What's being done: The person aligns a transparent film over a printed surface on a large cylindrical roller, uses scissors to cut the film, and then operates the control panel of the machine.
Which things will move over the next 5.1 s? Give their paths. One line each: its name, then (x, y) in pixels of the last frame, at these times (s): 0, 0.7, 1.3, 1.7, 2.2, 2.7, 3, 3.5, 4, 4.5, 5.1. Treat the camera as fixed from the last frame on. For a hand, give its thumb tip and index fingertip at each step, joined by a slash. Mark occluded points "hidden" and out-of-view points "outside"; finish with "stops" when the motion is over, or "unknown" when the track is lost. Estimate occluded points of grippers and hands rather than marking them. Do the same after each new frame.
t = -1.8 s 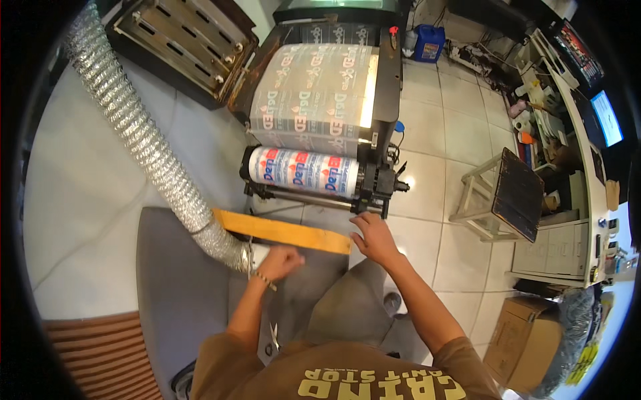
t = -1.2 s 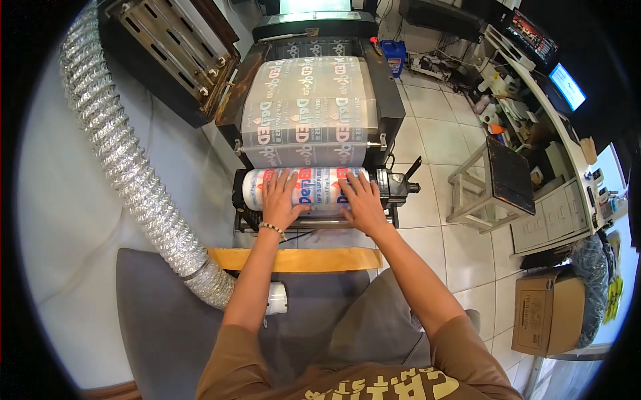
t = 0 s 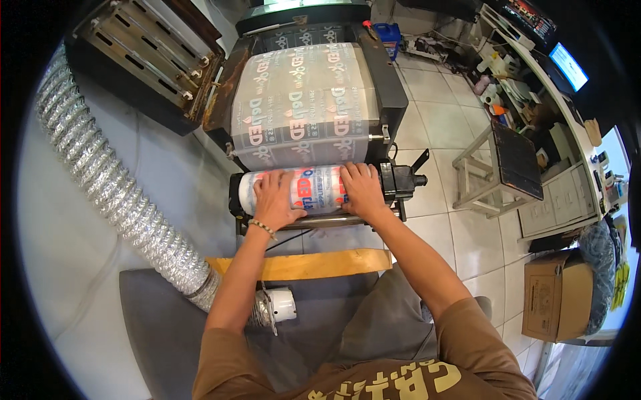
left hand: (302, 212)/(291, 174) (296, 204)/(294, 172) (295, 208)/(293, 175) (297, 208)/(294, 175) (300, 207)/(296, 173) (306, 208)/(297, 168) (306, 209)/(299, 173) (313, 198)/(298, 177) (302, 185)/(295, 171) (297, 180)/(289, 172) (246, 157)/(238, 160)
right hand: (343, 201)/(344, 167) (337, 197)/(343, 164) (356, 154)/(362, 150) (344, 157)/(352, 153) (351, 143)/(356, 139) (350, 138)/(356, 135) (351, 128)/(356, 123) (354, 126)/(358, 123) (355, 158)/(359, 139) (355, 138)/(360, 133) (350, 144)/(358, 137)

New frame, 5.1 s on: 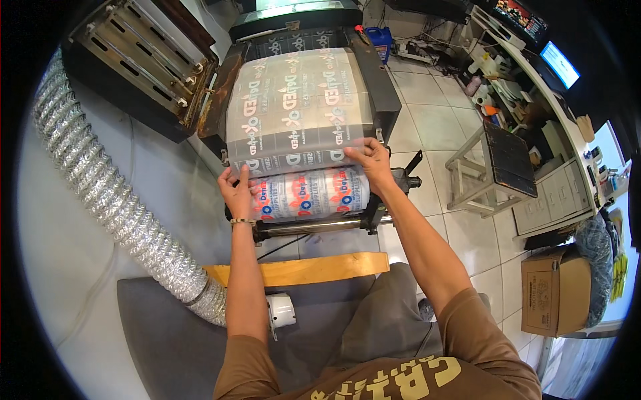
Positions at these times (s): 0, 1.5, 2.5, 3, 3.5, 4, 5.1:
left hand: (242, 163)/(234, 166) (236, 167)/(237, 170) (238, 190)/(238, 189) (239, 193)/(238, 192) (238, 190)/(238, 190) (238, 174)/(234, 177) (304, 206)/(303, 169)
right hand: (346, 148)/(353, 141) (350, 150)/(351, 149) (354, 179)/(353, 176) (353, 180)/(353, 177) (354, 176)/(354, 177) (357, 159)/(357, 159) (349, 137)/(348, 132)

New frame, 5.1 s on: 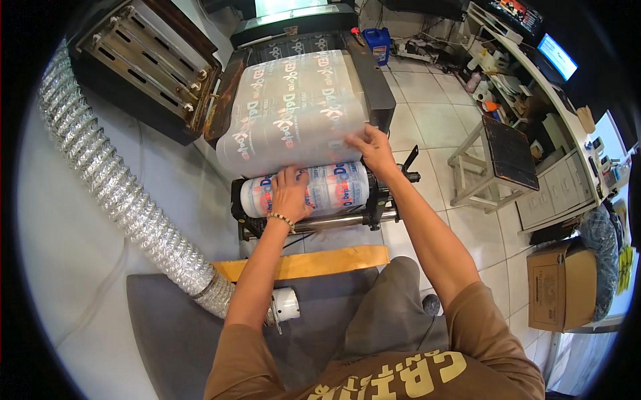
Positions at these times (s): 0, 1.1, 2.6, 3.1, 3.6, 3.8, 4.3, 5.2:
translucent printed film sheet: (294, 118) (293, 120) (290, 114) (295, 115) (291, 134) (278, 129) (254, 121) (243, 157)
left hand: (307, 203)/(305, 168) (313, 208)/(307, 180) (242, 161)/(233, 155) (233, 151)/(236, 150) (227, 187)/(227, 179) (228, 198)/(227, 191) (232, 203)/(234, 203) (236, 211)/(232, 215)
right hand: (346, 135)/(346, 131) (350, 109)/(349, 107) (346, 88)/(345, 88) (360, 115)/(374, 98) (377, 197)/(378, 181) (472, 187)/(472, 185) (591, 210)/(591, 213) (597, 191)/(600, 194)

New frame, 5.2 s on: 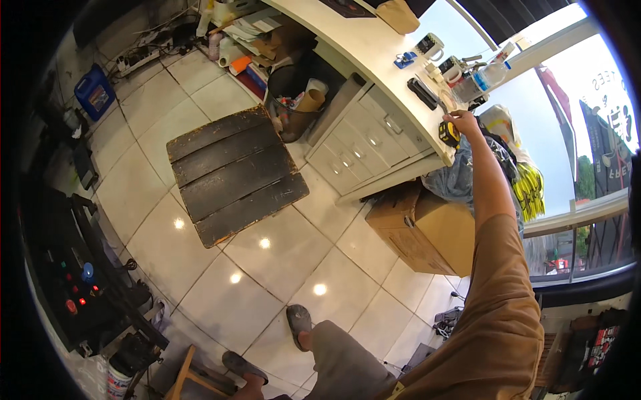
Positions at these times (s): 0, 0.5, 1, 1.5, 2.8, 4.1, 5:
roll of printed film: (120, 382) (120, 382) (120, 382) (120, 382) (120, 382) (120, 382) (109, 371)
large black-handled scissors: (442, 100) (449, 92) (495, 148) (218, 380) (100, 373) outside outside
right hand: (444, 115)/(451, 114) (457, 105)/(456, 103) (498, 150)/(494, 136) (226, 394)/(208, 377) unknown

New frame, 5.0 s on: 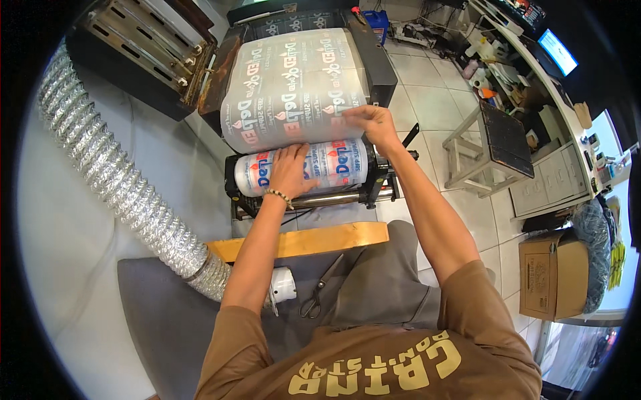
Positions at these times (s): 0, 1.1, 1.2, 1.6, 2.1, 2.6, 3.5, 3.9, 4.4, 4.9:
large black-handled scissors: (320, 286) (320, 286) (320, 286) (320, 286) (320, 286) (321, 286) (317, 295) (216, 208) (230, 210) (258, 221)
left hand: (314, 182)/(306, 144) (308, 193)/(305, 165) (309, 189)/(305, 165) (284, 154)/(281, 147) (304, 214)/(298, 215) (315, 302)/(315, 292) (305, 322)/(304, 301) (219, 230)/(214, 209) (230, 236)/(225, 216) (258, 247)/(253, 228)
right hand: (348, 119)/(344, 114) (350, 75)/(349, 70) (351, 73)/(350, 68) (350, 75)/(349, 68) (353, 75)/(352, 66) (349, 77)/(347, 68) (347, 79)/(345, 69) (346, 85)/(344, 75) (343, 91)/(341, 81) (344, 99)/(341, 89)

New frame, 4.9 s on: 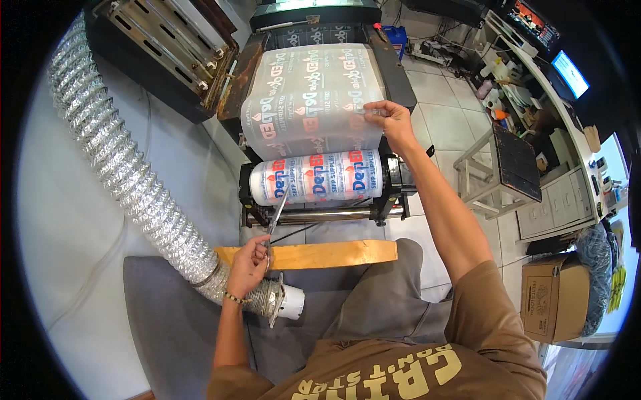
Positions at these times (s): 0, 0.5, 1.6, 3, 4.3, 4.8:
large black-handled scissors: (271, 230) (339, 301) stops
left hand: (269, 256)/(266, 237) (319, 322)/(322, 312) (331, 197)/(335, 161) (325, 198)/(334, 170) (322, 316)/(322, 307) (320, 320)/(319, 311)
right hand: (366, 116)/(364, 106) (366, 115)/(365, 106) (368, 113)/(368, 106) (368, 98)/(369, 90) stops

